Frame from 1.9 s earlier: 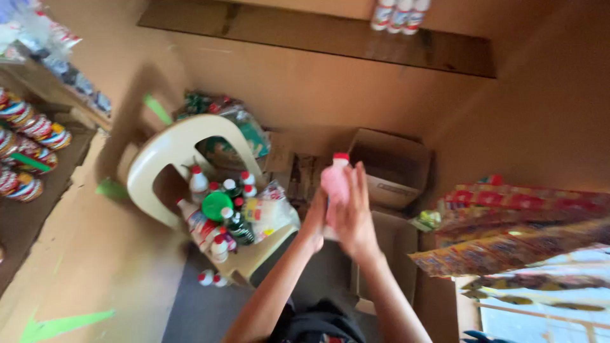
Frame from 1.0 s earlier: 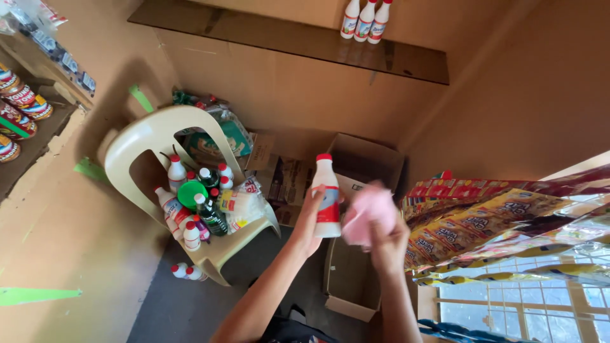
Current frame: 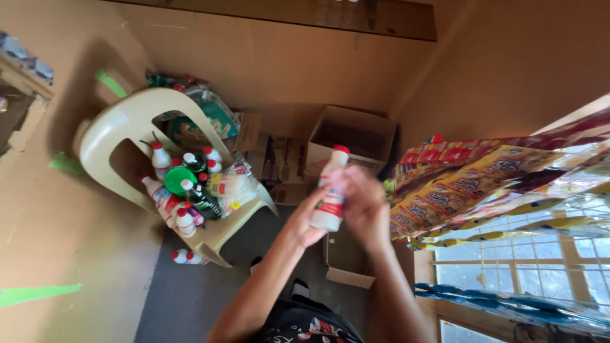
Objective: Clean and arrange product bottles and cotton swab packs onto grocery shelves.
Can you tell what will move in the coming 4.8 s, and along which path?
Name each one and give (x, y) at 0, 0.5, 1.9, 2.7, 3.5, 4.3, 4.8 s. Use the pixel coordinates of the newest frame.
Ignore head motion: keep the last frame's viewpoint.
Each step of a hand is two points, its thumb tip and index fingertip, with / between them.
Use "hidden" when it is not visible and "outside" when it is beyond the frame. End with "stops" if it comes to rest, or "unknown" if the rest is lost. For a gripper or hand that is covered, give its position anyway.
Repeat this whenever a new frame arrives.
pink cloth: (349, 183) (316, 181) (342, 164) (310, 76) (295, 43) (292, 32) (280, 118)
white bleach bottle with red cap: (331, 192) (310, 182) (311, 184) (265, 6) outside outside outside
left hand: (325, 188)/(335, 187) (297, 177)/(316, 170) (307, 168)/(318, 171) (285, 14)/(259, 6) (287, 7)/outside (272, 14)/(266, 2) (263, 145)/(255, 132)
right hand: (354, 195)/(350, 175) (329, 202)/(309, 183) (348, 139)/(344, 148) (318, 63)/(315, 51) (290, 33)/(287, 16) (294, 23)/(290, 7) (279, 107)/(271, 103)

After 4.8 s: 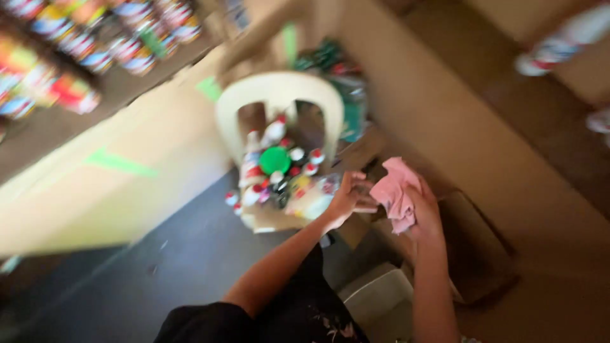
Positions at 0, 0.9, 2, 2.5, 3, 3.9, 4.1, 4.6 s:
pink cloth: (396, 193) (335, 203) (335, 179) (402, 286) (417, 325) (369, 341) outside outside
white bleach bottle with red cap: (310, 170) (310, 170) (308, 180) (361, 259) (387, 306) (403, 306) (384, 275) outside
left hand: (359, 196)/(364, 177) (302, 179)/(307, 176) (301, 193)/(306, 160) (348, 245)/(376, 258) (376, 290)/(400, 302) outside/(405, 298) (373, 274)/(394, 273) (380, 340)/outside
right hand: (406, 185)/(404, 172) (334, 189)/(332, 180) (322, 182)/(332, 171) (422, 297)/(442, 269) outside/(432, 332) (391, 337)/(392, 314) outside outside

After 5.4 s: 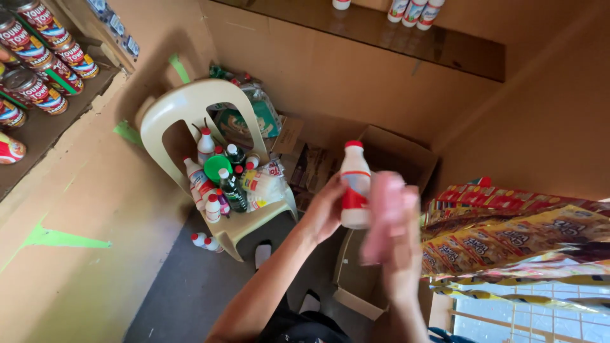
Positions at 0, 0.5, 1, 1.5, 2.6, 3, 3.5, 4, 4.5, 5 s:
pink cloth: (383, 215) (347, 185) (337, 143) (272, 123) (329, 47) (327, 53) (325, 49) (286, 149) (282, 184) (283, 173)
white bleach bottle with red cap: (355, 187) (349, 204) (323, 169) (249, 79) outside outside outside stops
white bleach bottle with red cap: (252, 163) (252, 163) (252, 163) (252, 163) (252, 163) (252, 163) (252, 163) (252, 163) (252, 163) (266, 157)
left hand: (343, 178)/(357, 170) (339, 193)/(351, 186) (320, 165)/(328, 151) (261, 98)/(266, 96) (310, 14)/outside (317, 6)/outside (308, 36)/(301, 11) (268, 165)/(266, 159) (248, 169)/(254, 168) (249, 168)/(255, 166)
right hand: (397, 228)/(403, 199) (361, 202)/(368, 175) (354, 150)/(346, 133) (273, 129)/(277, 98) (328, 34)/(324, 20) (323, 40)/(332, 12) (330, 37)/(333, 18) (279, 141)/(274, 129) (273, 175)/(259, 163) (273, 163)/(269, 156)

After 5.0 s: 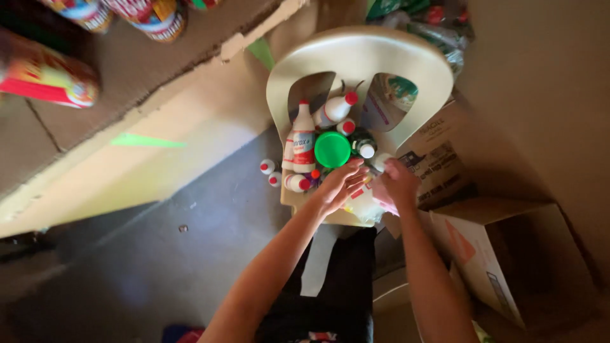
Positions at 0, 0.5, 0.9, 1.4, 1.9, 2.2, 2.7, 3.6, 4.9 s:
pink cloth: (383, 195) (518, 259) (473, 207) (481, 170) (418, 203) (468, 196) (358, 194) (433, 148) (441, 176)
white bleach bottle with red cap: (383, 163) (462, 212) (467, 158) (438, 182) (445, 140) (415, 124) (382, 99) (407, 161) (409, 191)
left hand: (355, 166)/(362, 162) (430, 229)/(457, 185) (440, 149)/(472, 166) (431, 155)/(459, 153) (401, 137)/(442, 120) (380, 112)/(429, 115) (342, 115)/(376, 95) (389, 134)/(414, 134) (420, 173)/(412, 122)
right hand: (383, 172)/(386, 161) (534, 221)/(537, 194) (520, 205)/(555, 171) (528, 152)/(545, 147) (394, 218)/(471, 156) (472, 206)/(489, 169) (352, 205)/(387, 156) (455, 154)/(453, 117) (449, 163)/(452, 158)

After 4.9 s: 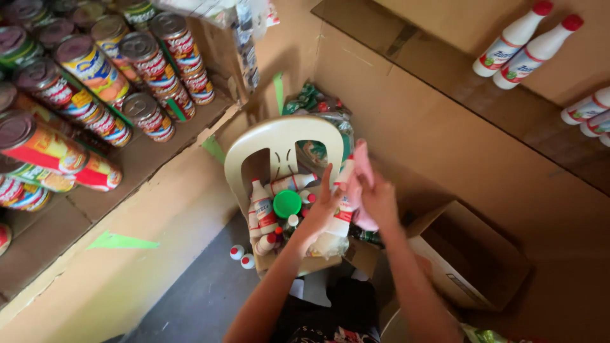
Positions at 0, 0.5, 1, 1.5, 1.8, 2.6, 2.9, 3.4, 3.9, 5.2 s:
pink cloth: (362, 186) (416, 164) (473, 111) (475, 98) (453, 120) (344, 222) (326, 222) (344, 203) (364, 177) (334, 202)
white bleach bottle with red cap: (342, 197) (406, 116) (467, 43) (492, 29) stops
white bleach bottle with red cap: (308, 197) (308, 197) (308, 197) (308, 197) (308, 197) (308, 197) (304, 186) (310, 172) (329, 187) (299, 166)
left hand: (346, 186)/(330, 162) (397, 120)/(396, 121) (464, 66)/(458, 33) (450, 72)/(446, 37) (420, 126)/(404, 100) (303, 200)/(308, 198) (299, 198)/(305, 196) (294, 190)/(299, 185) (328, 183)/(339, 182) (305, 157)/(315, 154)
right hand: (361, 176)/(362, 173) (421, 166)/(418, 146) (471, 110)/(478, 84) (474, 104)/(476, 82) (443, 126)/(446, 112) (336, 208)/(337, 199) (315, 203)/(312, 191) (332, 192)/(332, 185) (366, 163)/(378, 138) (327, 196)/(313, 191)

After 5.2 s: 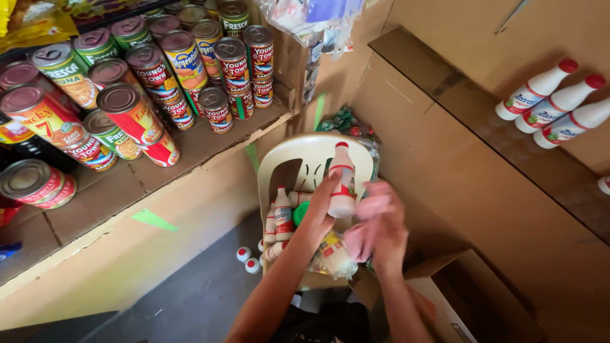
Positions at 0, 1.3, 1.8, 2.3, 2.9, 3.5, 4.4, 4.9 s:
pink cloth: (370, 221) (433, 210) (477, 216) (479, 171) (482, 166) (476, 174) (342, 229) (336, 247)
white bleach bottle with red cap: (341, 181) (414, 204) (513, 129) (532, 97) (513, 106) (528, 106) hidden hidden
left hand: (340, 174)/(348, 173) (397, 196)/(411, 213) (502, 144)/(488, 117) (512, 126)/(506, 89) (487, 135)/(483, 105) (437, 159)/(441, 145) (287, 257)/(281, 241) (292, 260)/(290, 243)
right hand: (362, 214)/(354, 206) (441, 186)/(436, 182) (476, 200)/(474, 184) (478, 150)/(486, 130) (483, 144)/(498, 124) (482, 161)/(491, 149) (333, 219)/(332, 211) (327, 234)/(320, 220)

